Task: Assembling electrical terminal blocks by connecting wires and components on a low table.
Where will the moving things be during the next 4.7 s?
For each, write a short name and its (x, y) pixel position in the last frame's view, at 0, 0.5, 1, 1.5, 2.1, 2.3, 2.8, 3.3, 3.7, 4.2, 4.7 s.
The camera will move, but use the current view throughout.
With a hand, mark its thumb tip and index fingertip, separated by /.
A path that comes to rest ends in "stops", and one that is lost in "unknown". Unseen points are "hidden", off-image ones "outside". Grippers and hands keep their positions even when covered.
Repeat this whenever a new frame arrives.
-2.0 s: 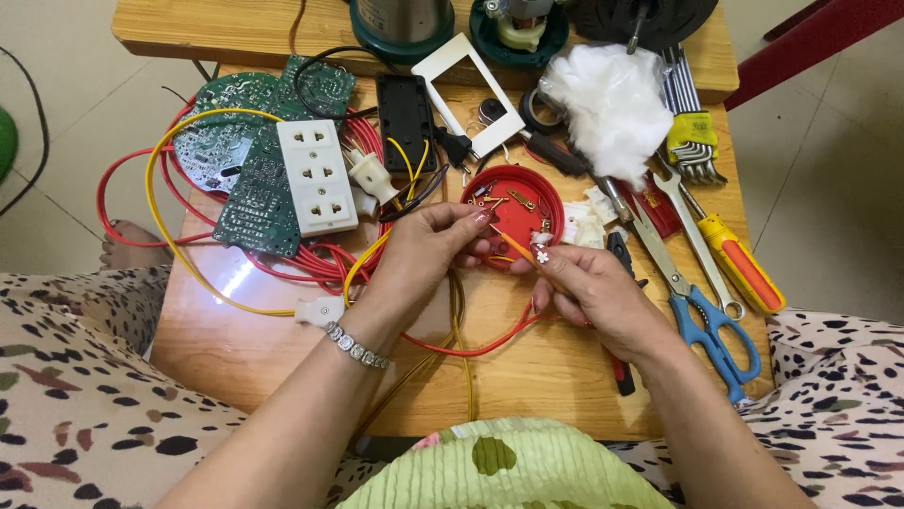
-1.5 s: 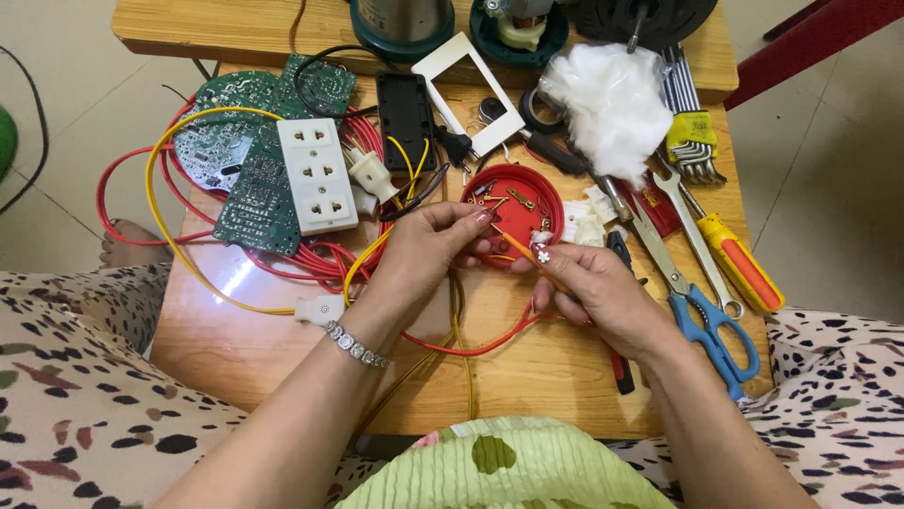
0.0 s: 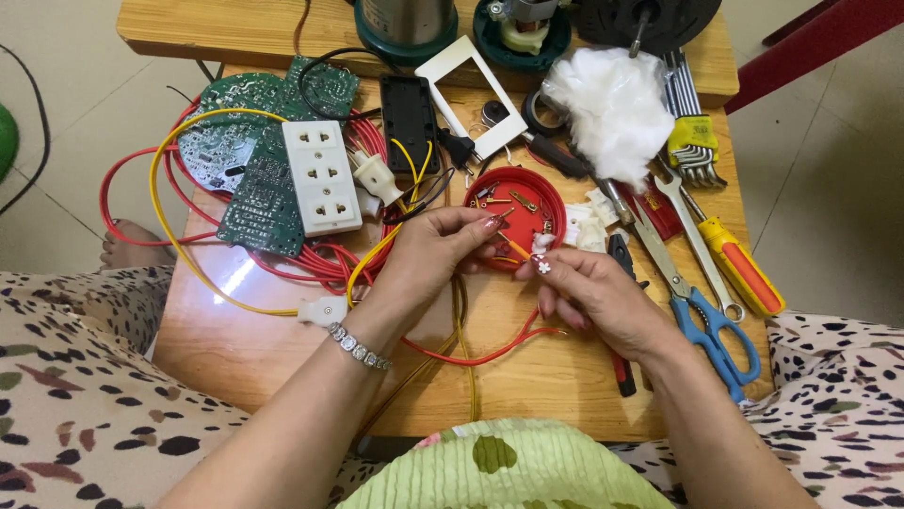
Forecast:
small orange screwdriver: (525, 254) (534, 241) (579, 232) (560, 226) (566, 222) (544, 226) (554, 222) (551, 221) (553, 219) (549, 219) (559, 218)
small brass terminal piece: (493, 225) (492, 210) (496, 213) (515, 229) hidden hidden hidden hidden hidden hidden hidden
flat brass contact strip: (524, 201) (524, 201) (524, 201) (524, 201) (524, 201) (524, 206) (523, 218) (522, 221) (517, 228) (515, 240) (514, 241)
left hand: (490, 223)/(491, 221) (488, 218)/(487, 211) (489, 224)/(492, 209) (506, 249)/(516, 232) (502, 255)/(514, 236) stops
right hand: (542, 260)/(526, 273) (549, 244)/(532, 261) (550, 236)/(547, 233) (544, 238)/(544, 208) (551, 232)/(544, 214) (539, 239)/(532, 217) (538, 239)/(536, 225) (538, 234)/(538, 225) (538, 236)/(540, 227) (535, 237)/(546, 236) (543, 228)/(552, 230)

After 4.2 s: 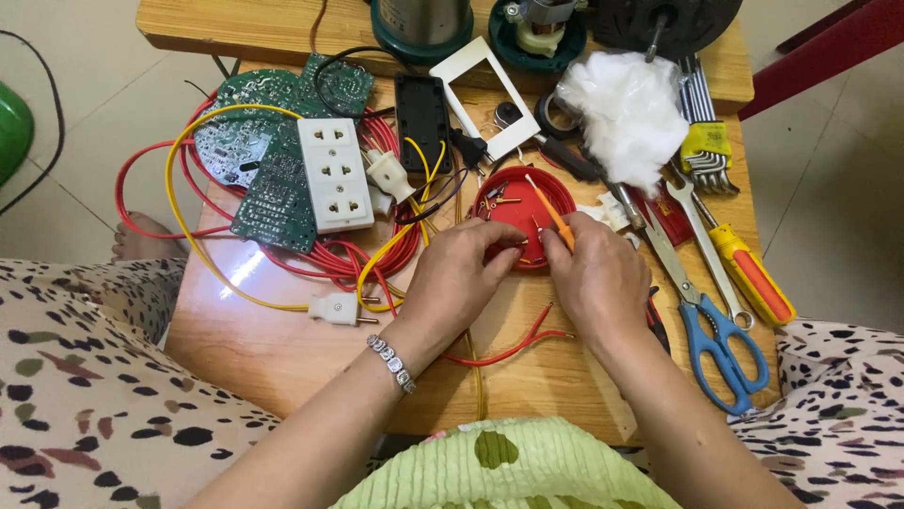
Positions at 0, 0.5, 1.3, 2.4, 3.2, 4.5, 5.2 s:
small orange screwdriver: (558, 221) (569, 220) (541, 221) (528, 238) (531, 237) (529, 240) (526, 245)
flat brass contact strip: (525, 240) (525, 241) (514, 223) (489, 205) stops
left hand: (512, 258)/(523, 243) (513, 257)/(523, 240) (512, 240)/(520, 215) (485, 201)/(483, 190) (483, 200)/(482, 191) (491, 202)/(487, 189) (491, 199)/(486, 188)
right hand: (544, 238)/(554, 238) (553, 229)/(561, 231) (529, 227)/(519, 239) (540, 247)/(525, 229) (545, 236)/(528, 233) (538, 247)/(527, 236) (542, 245)/(517, 245)

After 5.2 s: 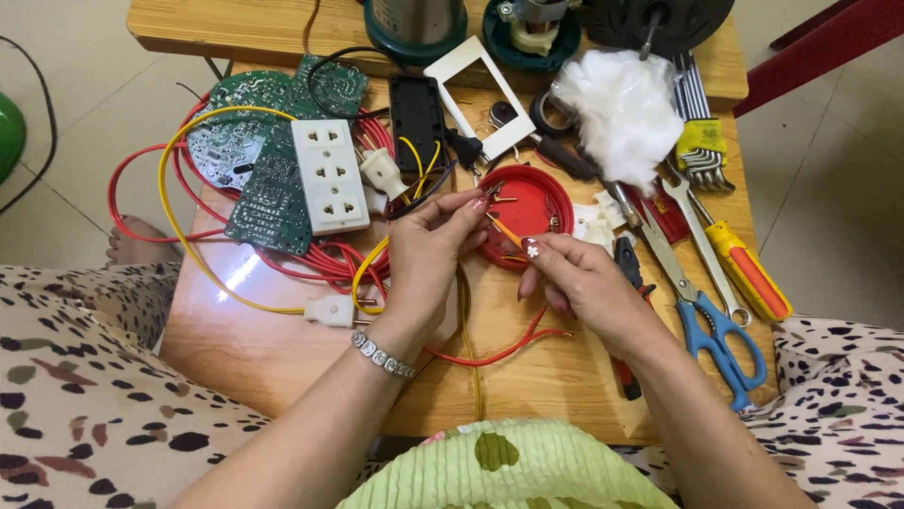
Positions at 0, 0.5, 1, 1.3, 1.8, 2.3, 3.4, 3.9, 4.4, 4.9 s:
right hand: (537, 246)/(512, 246) (537, 246)/(518, 250) (535, 243)/(520, 249) (521, 260)/(515, 250) (519, 260)/(512, 251) (523, 261)/(520, 238) (521, 265)/(520, 242) (525, 258)/(519, 241) (528, 257)/(514, 249) (532, 252)/(514, 245)

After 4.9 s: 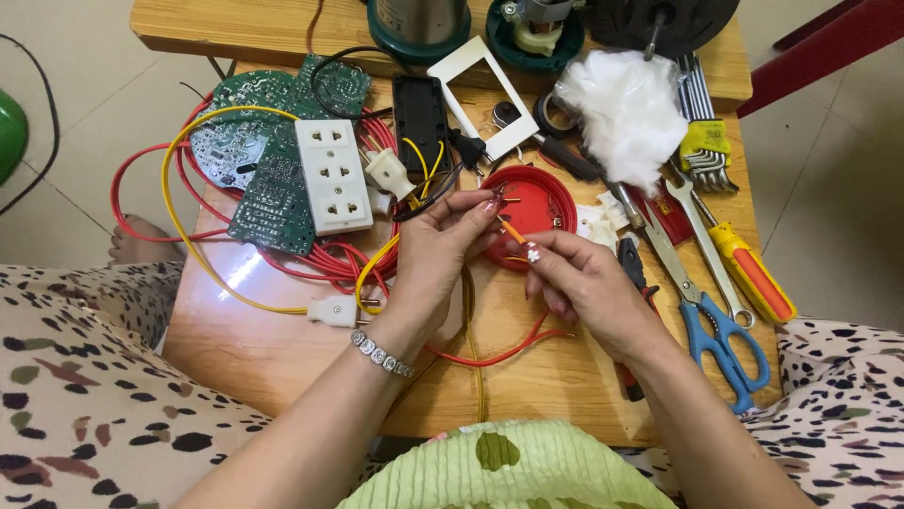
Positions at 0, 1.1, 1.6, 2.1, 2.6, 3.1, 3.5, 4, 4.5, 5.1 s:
small orange screwdriver: (530, 247) (531, 249) (532, 249) (533, 238) (563, 207) (574, 216) (568, 236) (583, 219) (583, 217) (571, 220)
left hand: (496, 205)/(490, 193) (499, 205)/(493, 195) (500, 206)/(496, 195) (487, 200)/(487, 192) (486, 204)/(490, 188) (480, 207)/(497, 190) (477, 208)/(491, 198) (475, 205)/(484, 192) (495, 220)/(496, 214) (494, 226)/(495, 205)
right hand: (535, 252)/(516, 245) (537, 251)/(517, 249) (539, 248)/(517, 252) (544, 237)/(523, 248) (570, 218)/(553, 223) (580, 216)/(567, 217) (545, 253)/(537, 243) (565, 238)/(556, 209) (564, 230)/(565, 223) (555, 244)/(545, 222)

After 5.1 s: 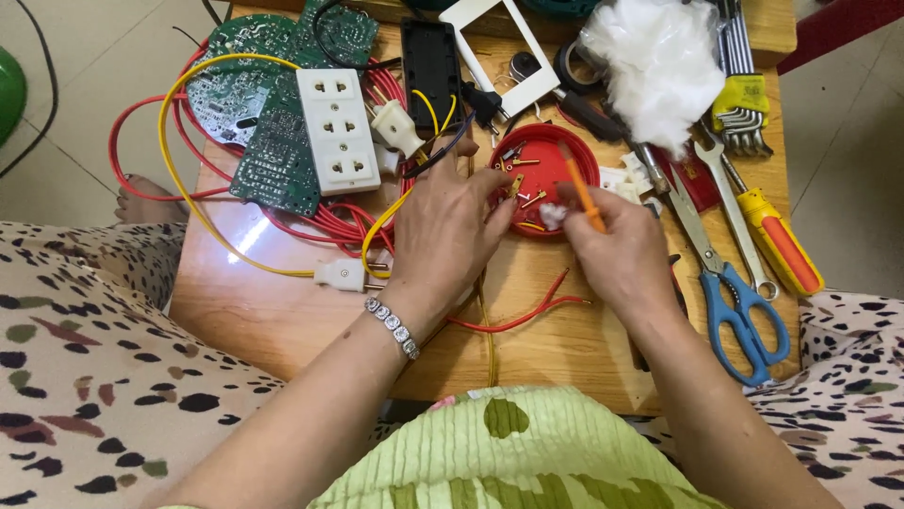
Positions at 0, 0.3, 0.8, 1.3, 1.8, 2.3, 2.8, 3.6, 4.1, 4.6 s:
small orange screwdriver: (586, 198) (593, 195) (591, 195) (587, 189) (570, 194) (567, 208) (526, 219) (530, 221) (530, 232) (528, 231)
small metal screw terminal: hidden hidden (548, 195) (549, 202) (543, 201) (511, 180) (491, 171) stops
left hand: (506, 202)/(507, 180) (508, 204)/(506, 181) (506, 203)/(504, 182) (506, 205)/(505, 183) (536, 203)/(541, 191) (502, 190)/(514, 183) (486, 164)/(491, 163) (493, 171)/(494, 165) stops
right hand: (568, 222)/(559, 200) (584, 212)/(581, 190) (575, 209)/(572, 200) (563, 220)/(562, 212) (560, 208)/(557, 197) (540, 219)/(546, 190) (544, 233)/(523, 207) (544, 230)/(524, 208) stops

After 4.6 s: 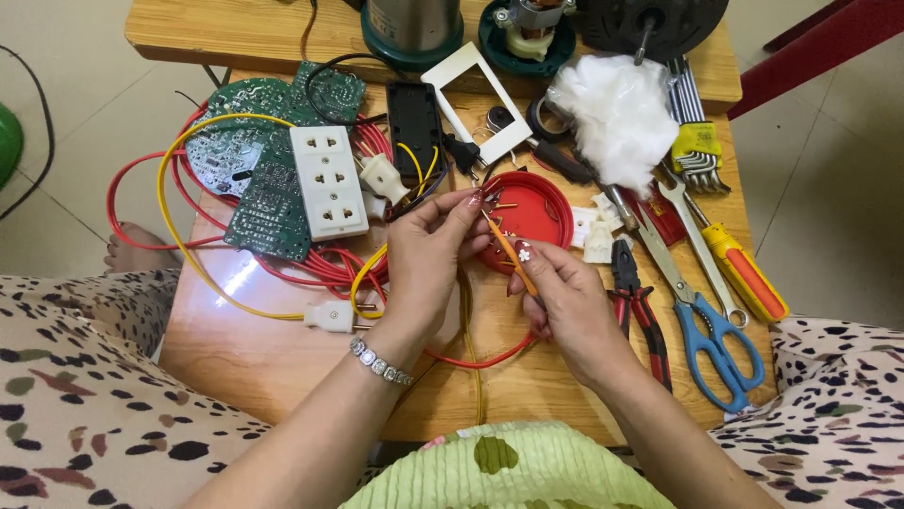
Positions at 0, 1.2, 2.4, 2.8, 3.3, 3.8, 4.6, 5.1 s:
right hand: (529, 249)/(507, 239) (514, 263)/(507, 236) (516, 261)/(509, 236) (518, 259)/(508, 240) (511, 268)/(516, 259) (512, 263)/(510, 255) (528, 251)/(504, 253) (523, 252)/(500, 253)

